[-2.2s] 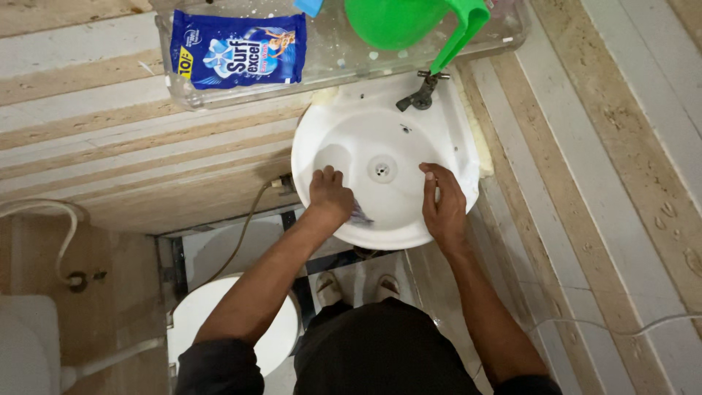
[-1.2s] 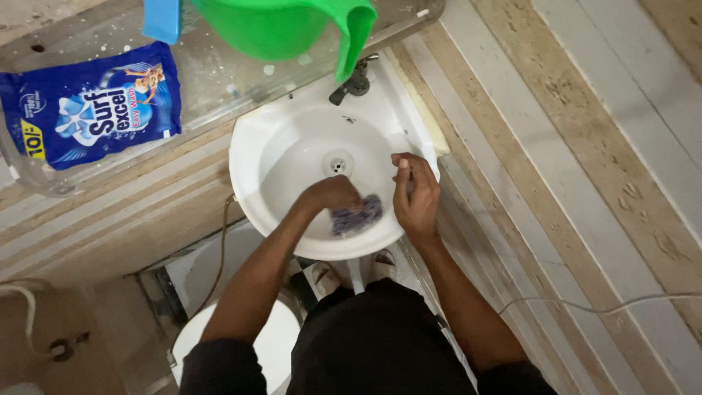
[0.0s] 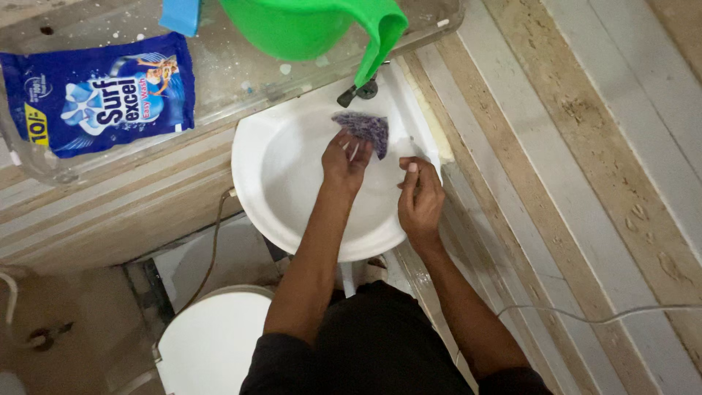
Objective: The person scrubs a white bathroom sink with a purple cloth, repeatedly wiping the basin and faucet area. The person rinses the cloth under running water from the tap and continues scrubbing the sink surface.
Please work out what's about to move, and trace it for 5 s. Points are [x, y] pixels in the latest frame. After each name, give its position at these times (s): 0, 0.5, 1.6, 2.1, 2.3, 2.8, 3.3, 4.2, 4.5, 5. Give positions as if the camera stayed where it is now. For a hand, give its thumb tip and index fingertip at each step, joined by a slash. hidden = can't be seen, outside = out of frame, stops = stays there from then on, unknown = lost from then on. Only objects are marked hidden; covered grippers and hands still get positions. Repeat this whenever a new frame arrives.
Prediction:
purple scrubbing cloth: [365, 131] [327, 120] [293, 134] [287, 180] [294, 199] [357, 221] [381, 208] [322, 131] [341, 130] [387, 166]
left hand: [345, 138]/[347, 131] [296, 138]/[298, 133] [299, 167]/[294, 135] [287, 206]/[279, 191] [292, 223]/[289, 215] [344, 226]/[345, 225] [382, 211]/[380, 203] [321, 160]/[314, 142] [340, 149]/[341, 128] [373, 169]/[388, 163]

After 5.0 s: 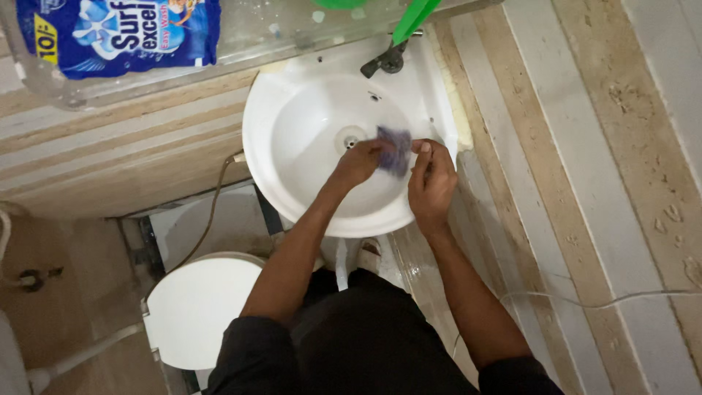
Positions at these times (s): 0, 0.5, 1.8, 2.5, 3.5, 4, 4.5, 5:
purple scrubbing cloth: [393, 150] [342, 201] [331, 192] [399, 152] [363, 92] [314, 88] [296, 121] [300, 171]
left hand: [378, 152]/[394, 147] [338, 184]/[336, 179] [332, 176]/[329, 173] [391, 158]/[396, 145] [374, 127]/[377, 96] [321, 126]/[321, 87] [299, 162]/[293, 146] [307, 200]/[302, 190]

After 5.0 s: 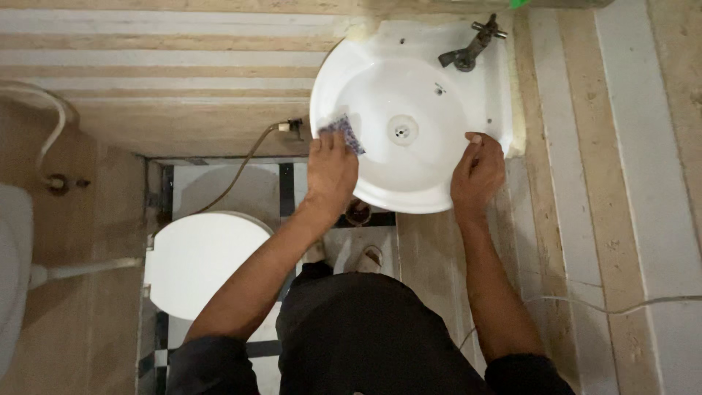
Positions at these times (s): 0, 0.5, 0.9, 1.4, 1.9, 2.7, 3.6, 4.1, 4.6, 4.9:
purple scrubbing cloth: [344, 135] [388, 183] [427, 190] [454, 160] [450, 119] [386, 71] [355, 72] [339, 86] [358, 63] [348, 95]
left hand: [344, 164]/[341, 155] [376, 184]/[381, 179] [424, 190]/[422, 185] [458, 153]/[442, 157] [456, 103]/[441, 113] [364, 64]/[377, 74] [362, 116]/[368, 86] [350, 126]/[352, 94] [348, 87]/[354, 55] [329, 100]/[332, 99]
right hand: [479, 136]/[473, 132] [479, 138]/[470, 136] [502, 144]/[491, 131] [501, 145]/[493, 131] [494, 136]/[488, 125] [488, 132]/[483, 124] [489, 132]/[482, 126] [486, 132]/[480, 129] [485, 132]/[479, 128] [490, 133]/[484, 132]

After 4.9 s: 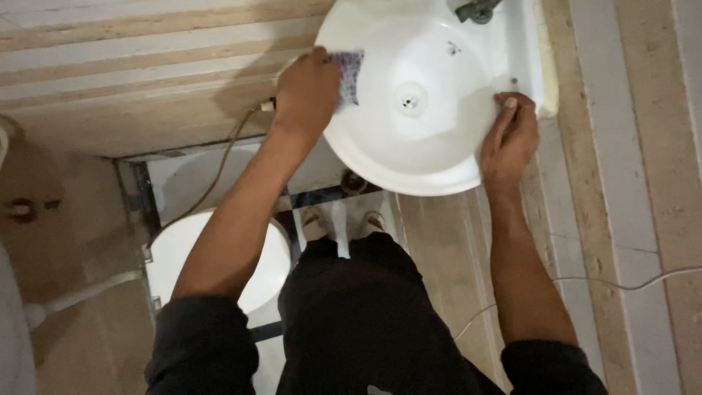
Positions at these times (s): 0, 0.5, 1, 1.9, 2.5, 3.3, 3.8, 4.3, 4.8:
purple scrubbing cloth: [344, 77] [354, 142] [407, 177] [481, 118] [470, 152] [487, 132] [493, 106] [492, 83] [471, 52]
left hand: [325, 85]/[328, 83] [343, 155]/[343, 147] [399, 185]/[400, 175] [484, 131]/[470, 114] [473, 165]/[463, 147] [492, 183]/[503, 143] [496, 167]/[503, 128] [501, 157]/[507, 100] [495, 130]/[489, 56]
right hand: [513, 100]/[503, 99] [416, 151]/[407, 136] [421, 191]/[410, 181] [489, 190]/[495, 154] [496, 187]/[510, 161] [505, 183]/[524, 167] [509, 177]/[515, 164] [511, 172]/[516, 156] [509, 168]/[511, 151]

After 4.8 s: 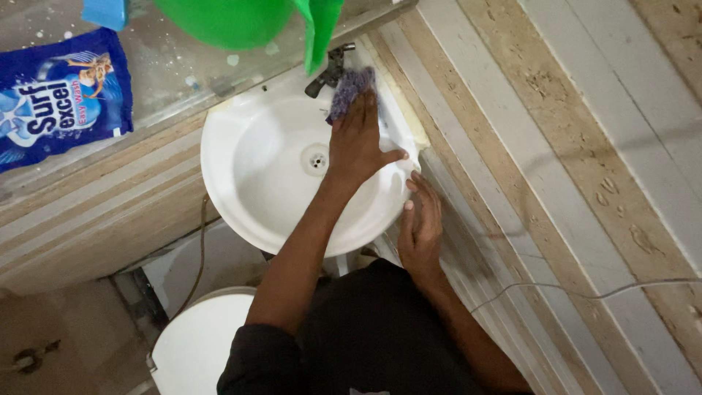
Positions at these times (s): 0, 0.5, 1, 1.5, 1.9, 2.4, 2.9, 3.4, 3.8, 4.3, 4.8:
purple scrubbing cloth: [352, 94] [371, 133] [313, 101] [311, 99] [368, 131] [361, 215] [282, 165] [298, 146] [337, 205] [357, 203] [373, 175]
left hand: [404, 157]/[370, 93] [386, 172]/[379, 138] [326, 135]/[303, 93] [323, 123]/[299, 94] [355, 147]/[369, 115] [348, 214]/[353, 218] [296, 182]/[291, 168] [303, 163]/[305, 150] [328, 188]/[328, 183] [343, 195]/[339, 191] [374, 191]/[358, 204]
right hand: [409, 202]/[409, 183] [408, 200]/[408, 183] [404, 204]/[402, 189] [398, 206]/[399, 190] [396, 208]/[397, 192] [393, 203]/[393, 189] [369, 182]/[362, 174] [372, 177]/[360, 167] [375, 178]/[363, 165] [380, 172]/[381, 153] [382, 181]/[395, 153]

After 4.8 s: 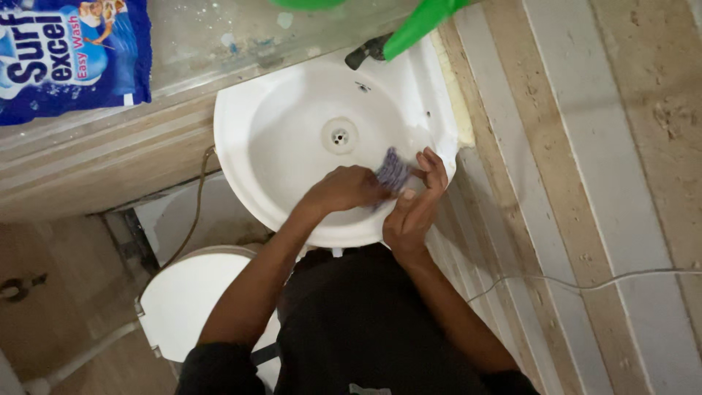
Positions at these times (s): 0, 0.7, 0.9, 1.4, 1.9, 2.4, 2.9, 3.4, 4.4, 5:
purple scrubbing cloth: [393, 173] [353, 97] [349, 95] [341, 97] [291, 93] [269, 124] [346, 192] [365, 212] [417, 173] [418, 181]
left hand: [392, 192]/[371, 201] [340, 107]/[343, 99] [343, 112]/[343, 106] [355, 130]/[363, 113] [313, 128]/[309, 100] [293, 163]/[282, 152] [332, 192]/[327, 193] [358, 216]/[358, 209] [417, 177]/[401, 166] [424, 199]/[421, 187]
right hand: [408, 189]/[426, 159] [393, 178]/[417, 157] [392, 177]/[416, 154] [392, 178]/[416, 157] [394, 175]/[417, 151] [397, 173]/[419, 151] [428, 189]/[429, 170] [437, 226]/[432, 212] [454, 228]/[456, 215] [450, 228]/[459, 212]

